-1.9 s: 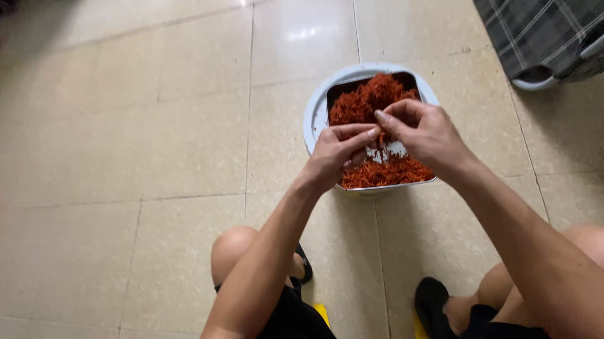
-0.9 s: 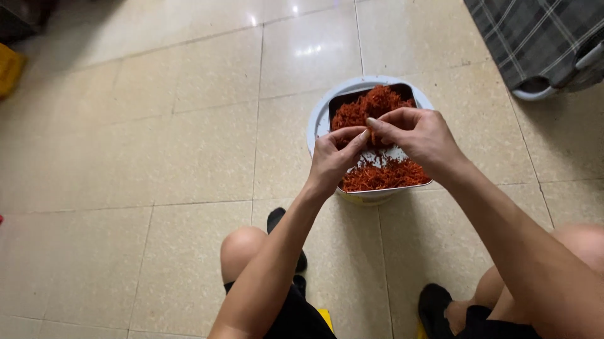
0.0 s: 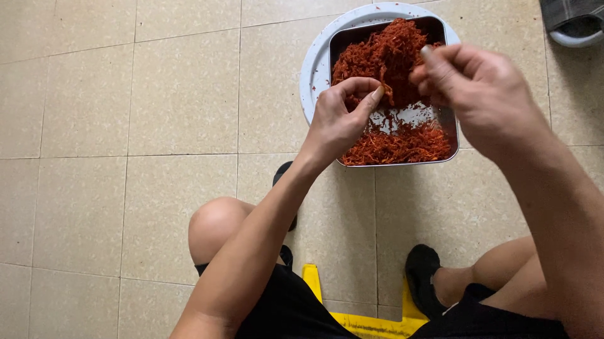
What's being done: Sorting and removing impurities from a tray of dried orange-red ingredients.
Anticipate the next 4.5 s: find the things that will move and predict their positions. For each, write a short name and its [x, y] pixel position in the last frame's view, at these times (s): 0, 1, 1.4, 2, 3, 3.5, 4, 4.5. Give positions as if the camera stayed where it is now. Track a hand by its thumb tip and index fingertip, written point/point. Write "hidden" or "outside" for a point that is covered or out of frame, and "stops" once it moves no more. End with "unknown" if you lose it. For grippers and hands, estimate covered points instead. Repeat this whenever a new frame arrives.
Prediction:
small clump of dried orange-red strands: [387, 92] [397, 85] [394, 86] [391, 81] [389, 84] [388, 84] [385, 81] [391, 84]
left hand: [380, 93]/[381, 87] [383, 92]/[391, 87] [385, 92]/[388, 83] [384, 88]/[387, 81] [376, 83]/[379, 80] [378, 84]/[385, 81] [369, 79]/[374, 74] [381, 89]/[387, 81]
right hand: [425, 68]/[421, 85] [407, 73]/[402, 84] [398, 78]/[397, 89] [398, 79]/[388, 89] [401, 68]/[395, 83] [399, 75]/[391, 85] [409, 66]/[402, 79] [416, 69]/[399, 78]

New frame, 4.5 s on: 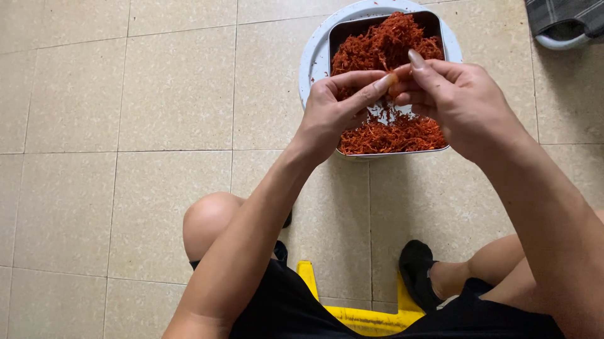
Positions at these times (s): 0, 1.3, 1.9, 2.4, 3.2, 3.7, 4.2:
small clump of dried orange-red strands: [391, 81] [390, 80] [386, 78] [394, 87] [394, 105] [368, 108] [399, 83]
left hand: [381, 86]/[386, 77] [381, 84]/[383, 76] [376, 84]/[377, 80] [384, 90]/[389, 84] [393, 110]/[376, 119] [370, 69]/[398, 79] [384, 83]/[393, 93]
right hand: [416, 66]/[398, 75] [402, 71]/[398, 79] [409, 72]/[407, 85] [398, 81]/[400, 79] [414, 103]/[427, 96] [384, 117]/[387, 105] [411, 72]/[414, 74]

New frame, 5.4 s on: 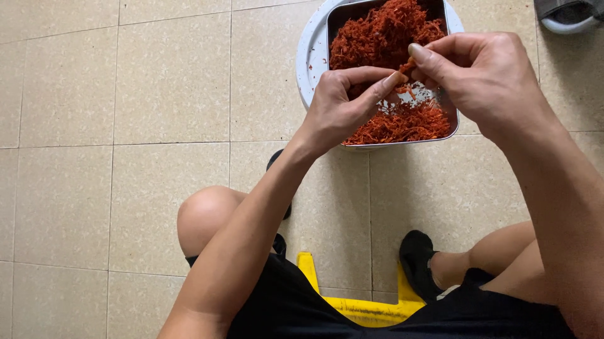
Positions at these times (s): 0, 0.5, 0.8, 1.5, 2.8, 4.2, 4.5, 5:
small clump of dried orange-red strands: [406, 75] [397, 83] [392, 80] [393, 73] [389, 72] [391, 84] [385, 76] [386, 73]
left hand: [392, 84]/[399, 73] [389, 86]/[399, 81] [381, 77]/[390, 73] [377, 71]/[386, 66] [371, 68]/[376, 51] [385, 83]/[394, 83] [377, 78]/[385, 77] [374, 76]/[384, 74]
right hand: [417, 54]/[417, 62] [403, 69]/[408, 64] [406, 65]/[411, 68] [412, 72]/[408, 62] [408, 65]/[406, 71] [393, 74]/[401, 70] [400, 70]/[402, 77] [423, 50]/[415, 76]

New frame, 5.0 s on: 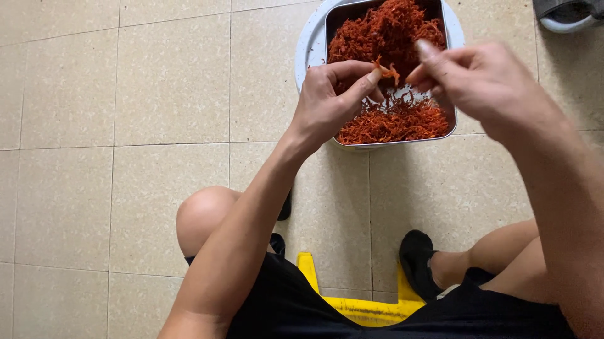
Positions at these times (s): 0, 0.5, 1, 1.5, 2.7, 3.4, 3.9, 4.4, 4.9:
right hand: [423, 48]/[415, 74] [417, 48]/[413, 54] [394, 63]/[394, 60] [396, 63]/[393, 72] [398, 65]/[390, 63] [394, 67]/[392, 74] [396, 65]/[389, 73] [393, 64]/[385, 74] [402, 60]/[390, 72]

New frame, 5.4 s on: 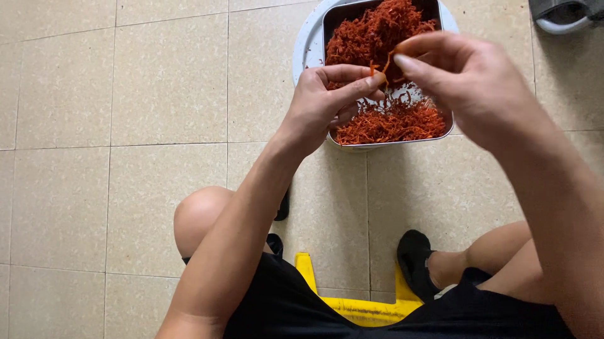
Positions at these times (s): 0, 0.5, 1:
right hand: [409, 59]/[405, 50] [397, 63]/[392, 64] [396, 71]/[395, 71]

